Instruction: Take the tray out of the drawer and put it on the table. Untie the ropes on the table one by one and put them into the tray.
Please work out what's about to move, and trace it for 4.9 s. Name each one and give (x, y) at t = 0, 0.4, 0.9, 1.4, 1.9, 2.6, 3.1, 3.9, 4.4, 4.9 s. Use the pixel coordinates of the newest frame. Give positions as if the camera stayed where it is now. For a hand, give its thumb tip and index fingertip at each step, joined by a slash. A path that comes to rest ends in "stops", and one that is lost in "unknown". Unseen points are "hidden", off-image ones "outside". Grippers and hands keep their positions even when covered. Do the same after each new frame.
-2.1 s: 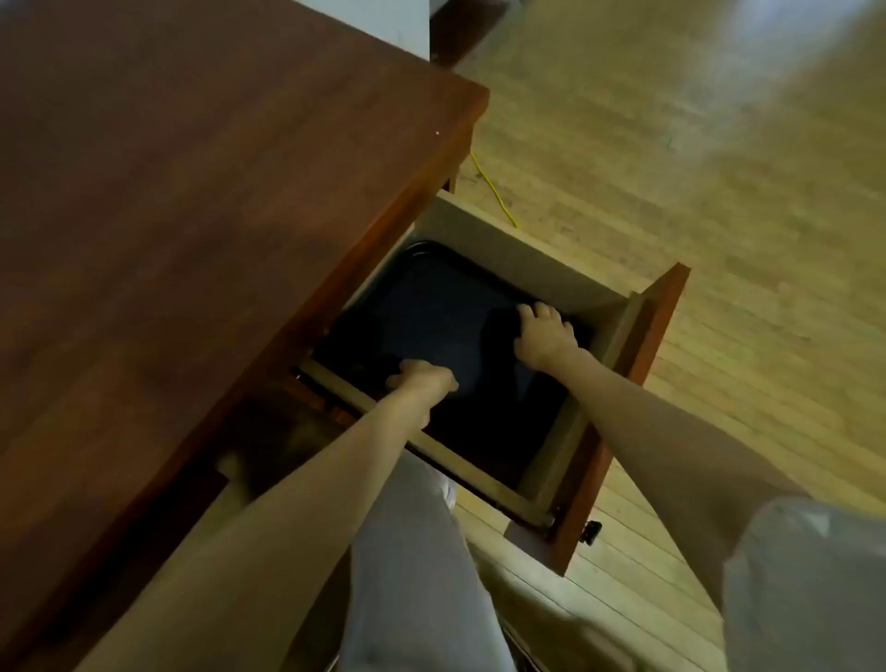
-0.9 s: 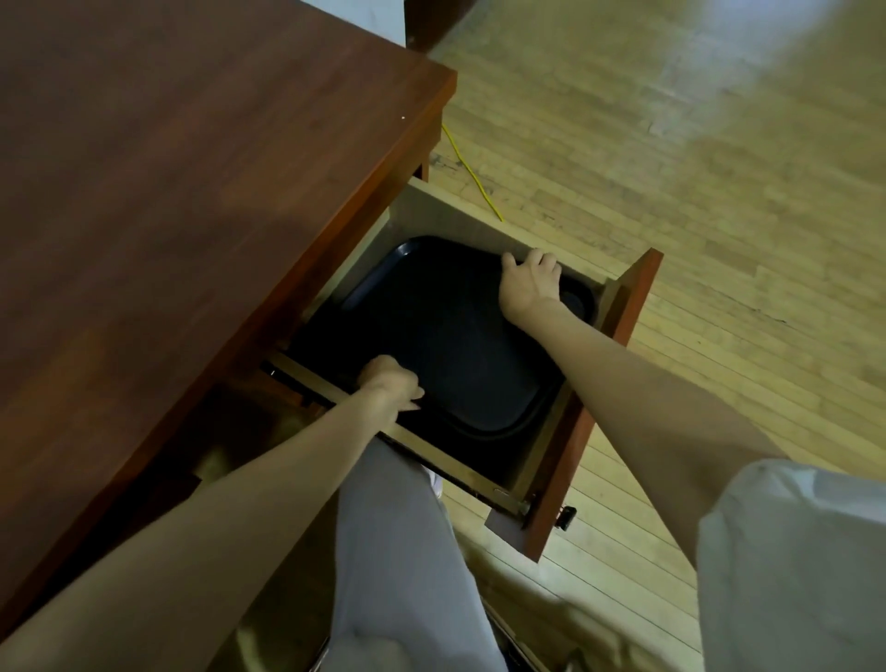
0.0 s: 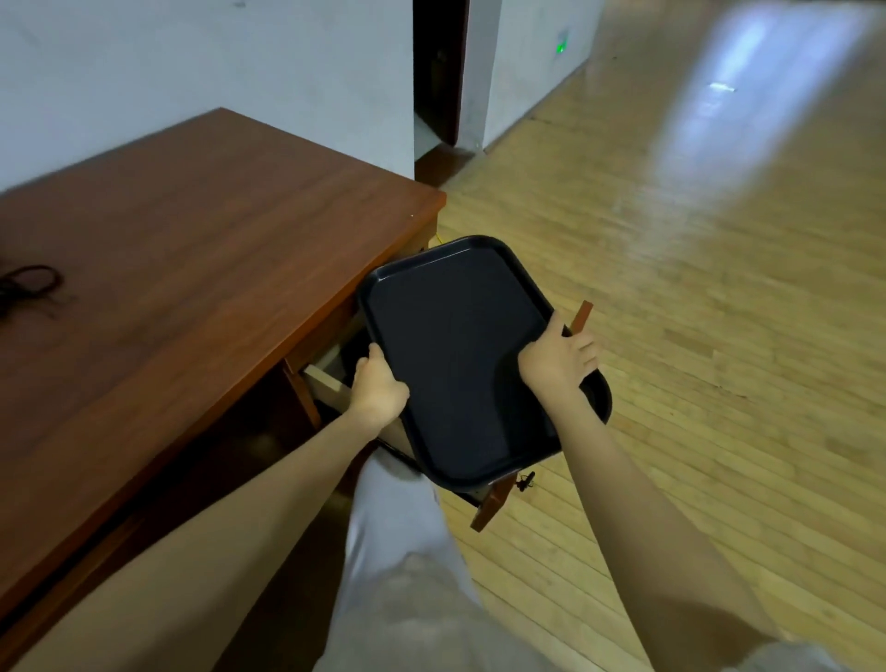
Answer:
black plastic tray: (473, 360) (432, 340) (178, 371) outside outside outside outside outside stops
left hand: (401, 391)/(382, 347) (347, 367)/(316, 308) (73, 450)/(48, 404) outside outside outside outside outside outside outside
right hand: (543, 354)/(559, 318) (509, 341)/(527, 304) (270, 332)/(289, 292) outside outside (8, 480)/outside (15, 459)/(26, 414) (17, 446)/(24, 411) (1, 299)/(9, 282) (56, 287)/(61, 287)

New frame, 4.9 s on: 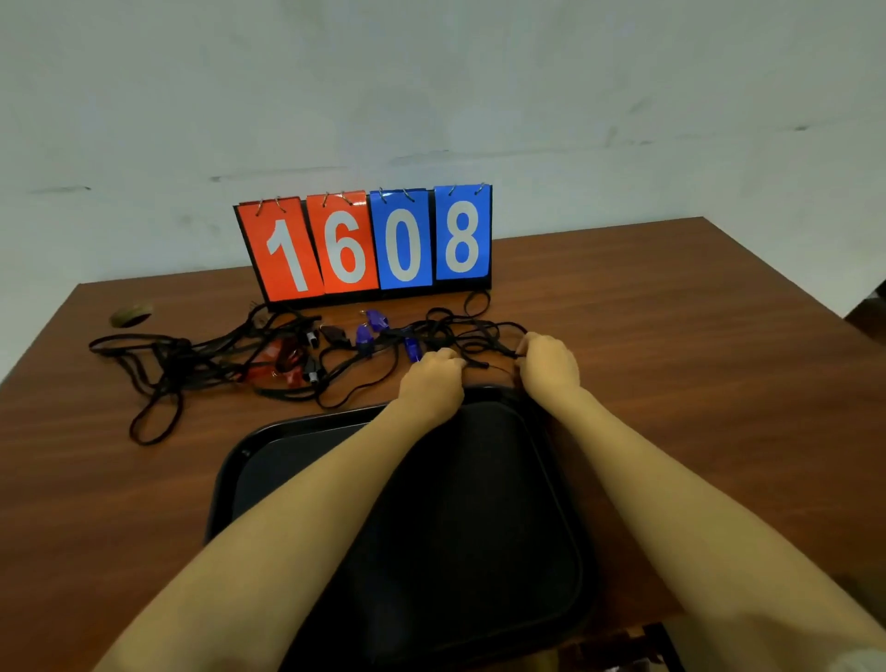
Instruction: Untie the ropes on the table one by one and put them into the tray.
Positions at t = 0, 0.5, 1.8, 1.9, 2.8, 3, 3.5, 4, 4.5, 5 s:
black lanyard rope: (464, 337) (462, 275) (213, 237) (220, 247) (312, 386) (300, 409) (356, 411) (417, 324) (451, 344) (433, 368)
left hand: (454, 375)/(464, 357) (479, 220)/(460, 177) (205, 212)/(217, 222) (208, 221)/(227, 238) (298, 411)/(311, 418) (286, 365)/(265, 341) (346, 353)/(341, 338) (200, 274)/(228, 278) (377, 348)/(347, 265) (338, 334)/(345, 337)
right hand: (524, 355)/(523, 352) (502, 186)/(482, 174) (631, 51)/(596, 59) (603, 111)/(568, 108) (503, 259)/(503, 279) (420, 349)/(394, 294) (330, 388)/(332, 384) (485, 209)/(486, 242) (449, 286)/(467, 317) (439, 308)/(440, 306)

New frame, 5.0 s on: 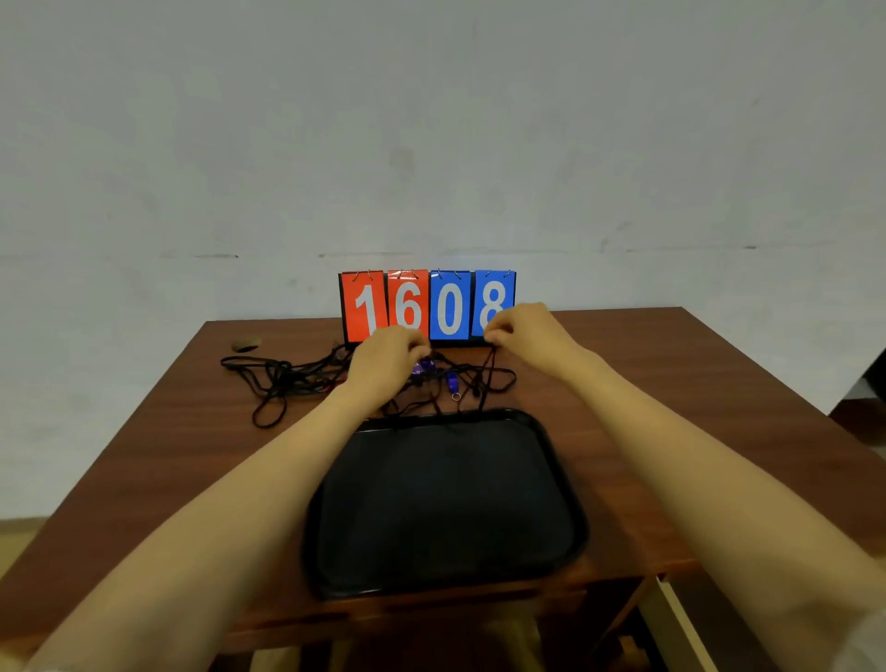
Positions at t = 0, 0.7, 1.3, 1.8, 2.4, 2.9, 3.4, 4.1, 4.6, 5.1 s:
black lanyard rope: (478, 374) (418, 322) (440, 453) (442, 518) (441, 529) (437, 530) (433, 530) (437, 544) stops
black lanyard rope: hidden (479, 378) (479, 378) (479, 378) (479, 378) (479, 378) (479, 378) (479, 378) (461, 368) (446, 321)
left hand: (424, 345)/(425, 350) (390, 328)/(401, 338) (335, 461)/(337, 465) (334, 520)/(335, 520) (335, 540)/(331, 543) (339, 547)/(325, 543) (373, 540)/(354, 525) (408, 383)/(403, 371) (414, 351)/(414, 349) (416, 307)/(422, 306)
right hand: (486, 332)/(485, 334) (592, 269)/(578, 261) (597, 448)/(585, 442) (597, 506)/(589, 511) (594, 516)/(584, 509) (568, 522)/(561, 520) (527, 505)/(525, 497) (474, 386)/(473, 369) (486, 386)/(478, 376) (447, 322)/(446, 327)

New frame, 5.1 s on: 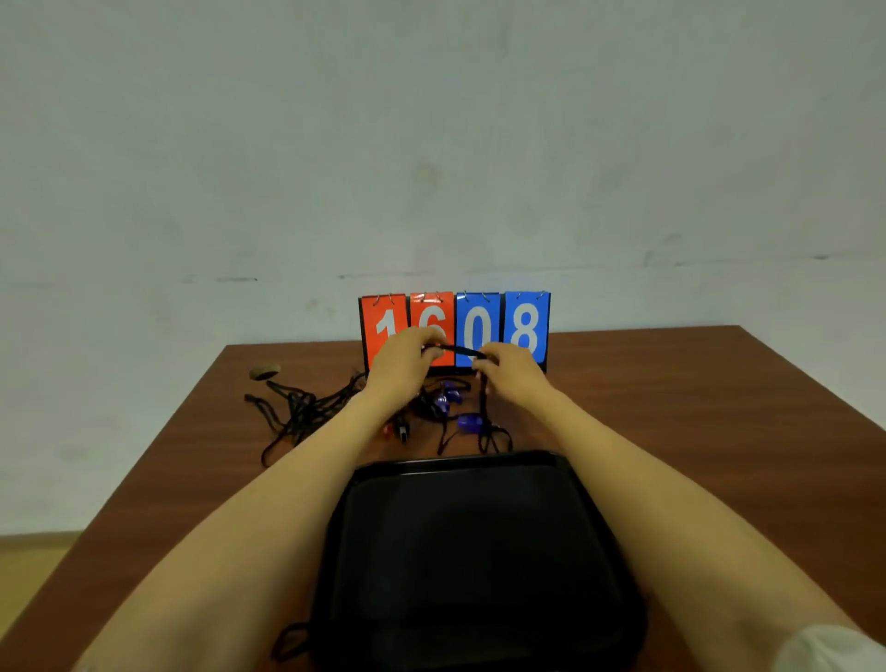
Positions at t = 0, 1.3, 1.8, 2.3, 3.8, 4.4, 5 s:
black lanyard rope: (473, 356) (486, 326) (449, 360) (473, 304) (535, 390) (547, 357) (471, 382)
left hand: (439, 344)/(446, 341) (439, 318)/(440, 308) (432, 312)/(440, 306) (422, 328)/(424, 336) (391, 362)/(390, 350) (470, 355)/(470, 359) (468, 354)/(481, 346)
right hand: (474, 358)/(473, 364) (536, 325)/(518, 312) (440, 319)/(447, 336) (488, 300)/(472, 308) (547, 284)/(529, 284) (527, 317)/(510, 319) (478, 338)/(483, 366)

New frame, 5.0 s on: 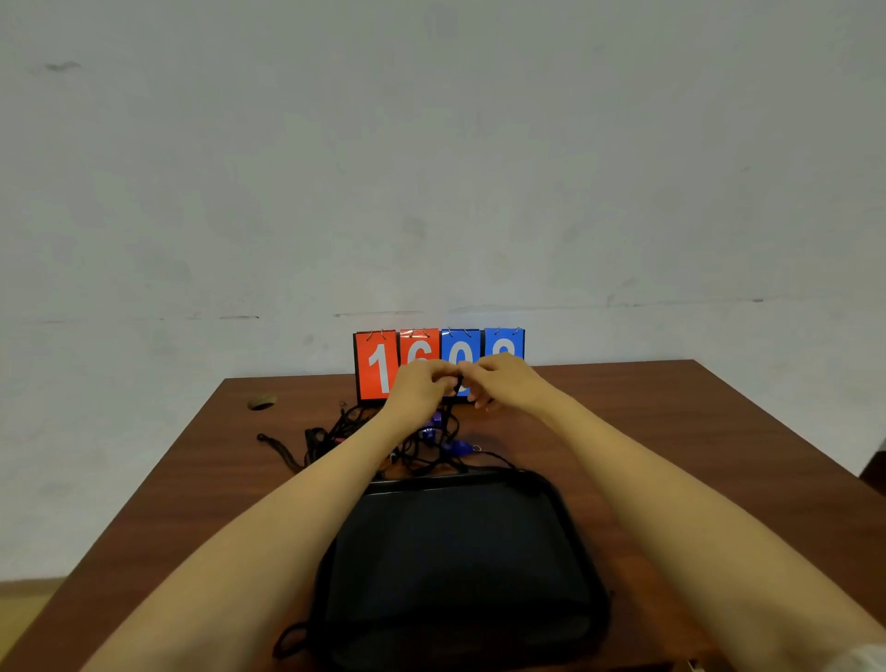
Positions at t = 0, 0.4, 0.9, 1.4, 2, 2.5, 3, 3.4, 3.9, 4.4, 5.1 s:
black lanyard rope: (454, 402) (459, 427) (457, 383) (433, 418) (451, 569) (455, 606) (456, 605) (455, 608) stops
black lanyard rope: hidden hidden hidden hidden hidden hidden hidden hidden hidden (406, 442) (408, 360)
left hand: (451, 376)/(462, 370) (480, 393)/(477, 371) (485, 307)/(496, 319) (373, 428)/(374, 442) (332, 567)/(330, 574) (344, 596)/(346, 603) (356, 619)/(362, 609) (362, 628)/(361, 602) (420, 524)/(417, 510) (383, 459)/(375, 454) (389, 415)/(378, 403)
right hand: (459, 363)/(464, 387) (483, 373)/(479, 378) (543, 273)/(533, 270) (557, 392)/(554, 402) (600, 546)/(600, 563) (610, 584)/(607, 587) (583, 600)/(566, 584) (578, 604)/(564, 585) (469, 518)/(464, 500) (420, 443)/(421, 414) (425, 335)/(422, 336)

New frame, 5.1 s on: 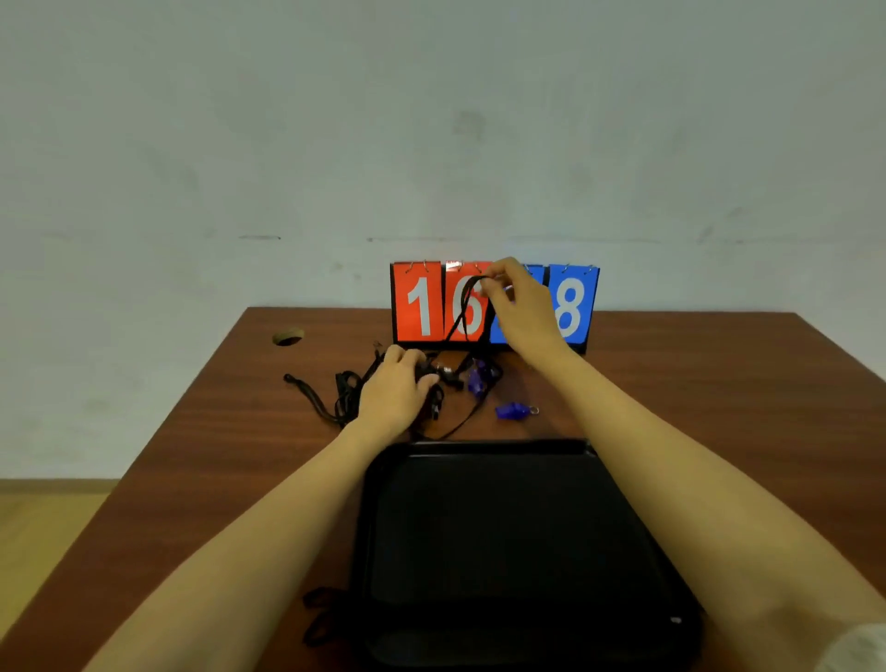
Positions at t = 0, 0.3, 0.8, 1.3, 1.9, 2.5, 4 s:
black lanyard rope: (464, 308) (484, 286) (487, 236) (456, 316) (498, 324) (520, 290) (499, 409)
left hand: (436, 371)/(422, 355) (477, 322)/(470, 312) (424, 275)/(427, 280) (445, 277)/(448, 282) (405, 349)/(382, 312) (480, 347)/(478, 354) (452, 401)/(442, 399)
right hand: (488, 276)/(483, 277) (503, 231)/(495, 231) (542, 215)/(534, 213) (458, 300)/(450, 312) (506, 265)/(500, 272) (600, 216)/(597, 207) (556, 351)/(541, 359)

